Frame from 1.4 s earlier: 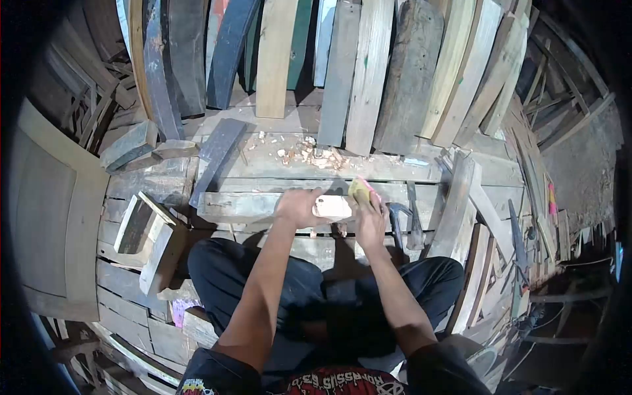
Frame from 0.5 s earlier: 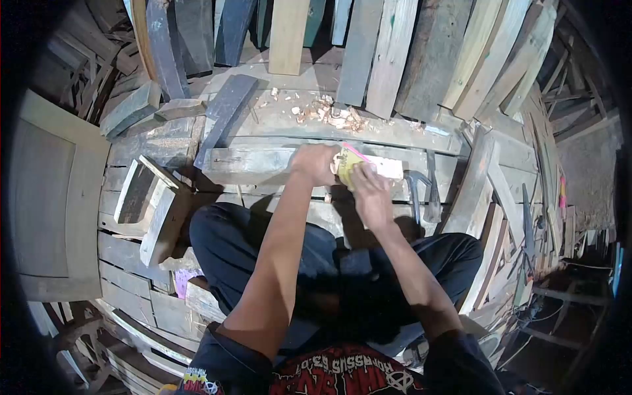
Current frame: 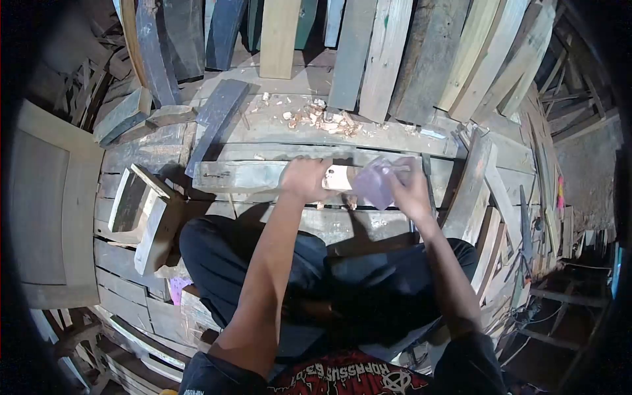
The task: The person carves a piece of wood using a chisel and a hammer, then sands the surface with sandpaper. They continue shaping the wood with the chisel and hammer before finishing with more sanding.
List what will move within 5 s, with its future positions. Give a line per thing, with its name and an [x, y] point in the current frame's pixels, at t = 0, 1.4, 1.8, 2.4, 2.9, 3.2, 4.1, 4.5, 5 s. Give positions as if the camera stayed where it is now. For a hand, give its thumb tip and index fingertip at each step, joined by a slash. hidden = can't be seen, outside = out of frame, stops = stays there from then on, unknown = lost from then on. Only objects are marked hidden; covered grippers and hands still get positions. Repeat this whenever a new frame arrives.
notched wooden beam: [286, 177] [283, 176] [281, 176] [283, 175] [284, 176] [285, 177] [287, 171] [288, 170] [303, 164]
yellow-backed sandpaper: [378, 182] [362, 157] [350, 170] [360, 168] [359, 169] [355, 169] [355, 161] [370, 153] [441, 146]
left hand: [333, 193]/[326, 166] [331, 191]/[322, 165] [331, 194]/[323, 164] [332, 191]/[323, 165] [335, 192]/[324, 165] [336, 193]/[326, 164] [332, 185]/[325, 157] [335, 188]/[325, 157] [343, 168]/[335, 142]
right hand: [389, 172]/[401, 164] [360, 178]/[357, 158] [354, 186]/[345, 172] [351, 186]/[349, 173] [353, 187]/[348, 174] [353, 189]/[349, 174] [349, 187]/[341, 177] [375, 167]/[375, 158] [431, 147]/[427, 140]

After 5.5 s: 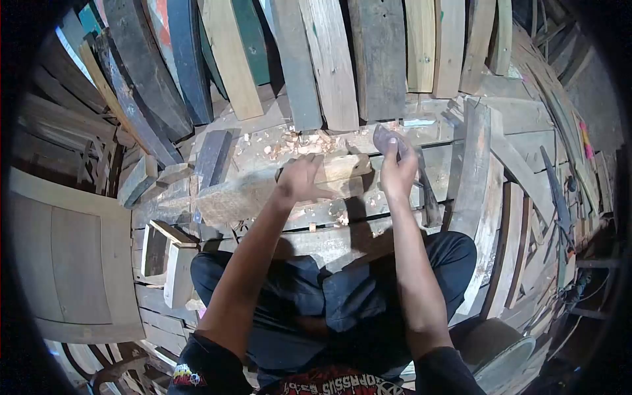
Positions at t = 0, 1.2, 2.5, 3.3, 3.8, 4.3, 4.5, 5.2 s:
notched wooden beam: [281, 188] [274, 231] [273, 226] [271, 224] [266, 215] [260, 216] [257, 218] [250, 220]
yellow-backed sandpaper: [388, 141] [366, 168] [322, 172] stops
wood-handled chisel: [429, 195] [429, 195] [429, 195] [427, 186] [437, 166] [379, 143] [343, 144] [291, 169]
left hand: [331, 193]/[322, 155] [334, 230]/[316, 206] [336, 230]/[311, 204] [314, 238]/[298, 196] [312, 231]/[294, 190] stops
right hand: [395, 141]/[392, 135] [365, 159]/[369, 156] [374, 164]/[384, 162] [421, 208]/[430, 196] [435, 173]/[440, 167] [400, 160]/[392, 143] [359, 141]/[363, 138] [294, 162]/[303, 159]

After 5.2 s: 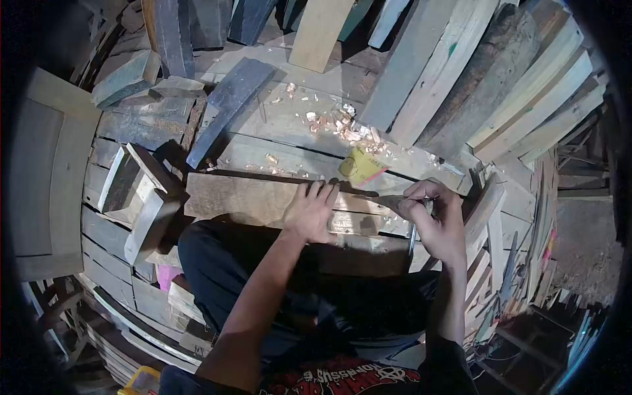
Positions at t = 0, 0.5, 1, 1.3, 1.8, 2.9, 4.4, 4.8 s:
notched wooden beam: [280, 204] [285, 202] [288, 214] [287, 216] [293, 221] stops
wood-handled chisel: [395, 203] [393, 191] [398, 215] [394, 222] [389, 207] [412, 212] [405, 210] [402, 215]
claw hammer: [412, 237] [412, 237] [412, 237] [412, 237] [412, 237] [412, 237] [514, 245] [497, 269]
left hand: [335, 236]/[333, 184] [334, 237]/[334, 185] [338, 251]/[332, 202] [340, 252]/[329, 201] [385, 209]/[400, 178] [425, 229]/[423, 202] [433, 225]/[425, 209] [432, 223]/[429, 206]
right hand: [409, 203]/[412, 200] [409, 185]/[406, 178] [409, 223]/[405, 213] [404, 227]/[403, 215] [402, 229]/[402, 217] [448, 199]/[448, 165] [512, 268]/[507, 253] [504, 288]/[485, 288]

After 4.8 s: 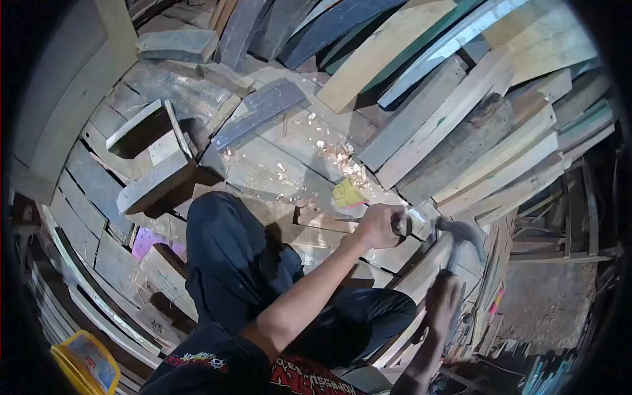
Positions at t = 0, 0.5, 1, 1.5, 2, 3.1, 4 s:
wood-handled chisel: [384, 224] [385, 222] [384, 222] [384, 222] [384, 225] [369, 243] [358, 159]
claw hammer: [452, 267] [444, 263] [431, 258] [490, 274] [520, 299] [473, 294] [430, 298]
left hand: [406, 231]/[405, 220] [398, 226]/[400, 214] [403, 222]/[398, 217] [400, 217]/[395, 213] [396, 209]/[401, 217] [383, 252]/[389, 244] [381, 157]/[370, 148]
right hand: [459, 276]/[443, 280] [434, 279]/[441, 270] [436, 276]/[433, 279] [485, 279]/[471, 273] [530, 304]/[519, 282] [475, 295]/[459, 297] [433, 304]/[417, 307]

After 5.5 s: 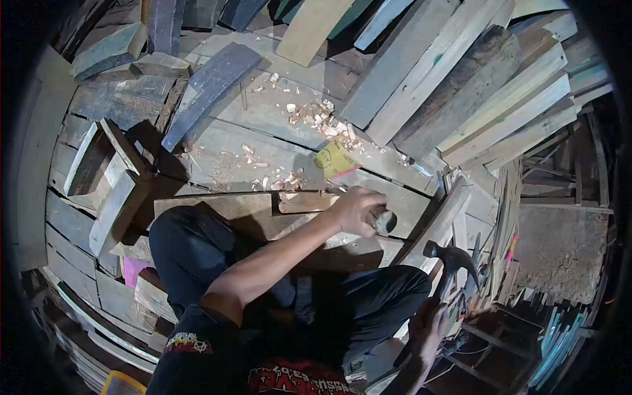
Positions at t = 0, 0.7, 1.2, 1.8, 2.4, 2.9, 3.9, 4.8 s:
wood-handled chisel: [367, 215] [391, 213] [385, 211] [358, 206] [386, 217] [377, 207] stops
claw hammer: [441, 288] [442, 293] [445, 285] [464, 275] [489, 297] [494, 286] [459, 256] [538, 328]
left hand: [376, 232]/[388, 207] [409, 230]/[411, 204] [391, 222]/[399, 197] [371, 212]/[374, 197] [398, 244]/[404, 200] [395, 207]/[390, 204] [395, 208]/[390, 202] [399, 213]/[398, 204]
right hand: [447, 304]/[430, 304] [445, 311]/[425, 310] [453, 305]/[434, 303] [465, 292]/[448, 291] [487, 314]/[466, 313] [496, 303]/[473, 305] [453, 278]/[454, 274] [540, 329]/[540, 301]

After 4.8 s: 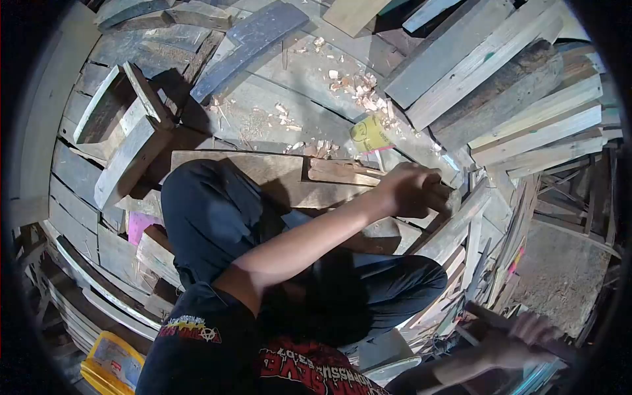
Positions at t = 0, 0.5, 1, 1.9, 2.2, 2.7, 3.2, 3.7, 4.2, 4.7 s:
wood-handled chisel: [417, 190] [415, 191] [414, 191] [414, 190] [412, 192] [394, 181] [425, 197] [415, 194] [412, 191] [411, 187]
claw hammer: [545, 341] [556, 338] [554, 314] [460, 254] [550, 314] [503, 274] [458, 281] [448, 278] [452, 264] [506, 286]
left hand: [438, 199]/[438, 190] [436, 200]/[435, 197] [435, 189]/[438, 196] [425, 198]/[430, 187] [423, 207]/[426, 190] [406, 193]/[412, 175] [439, 215]/[436, 196] [430, 212]/[429, 187] [426, 203]/[426, 189] [422, 203]/[423, 186]
right hand: [548, 341]/[551, 314] [562, 340]/[551, 325] [545, 321]/[533, 308] [478, 279]/[462, 279] [542, 326]/[524, 314] [499, 293]/[483, 288] [461, 298]/[441, 303] [439, 305]/[423, 313] [441, 305]/[432, 301] [473, 306]/[462, 297]

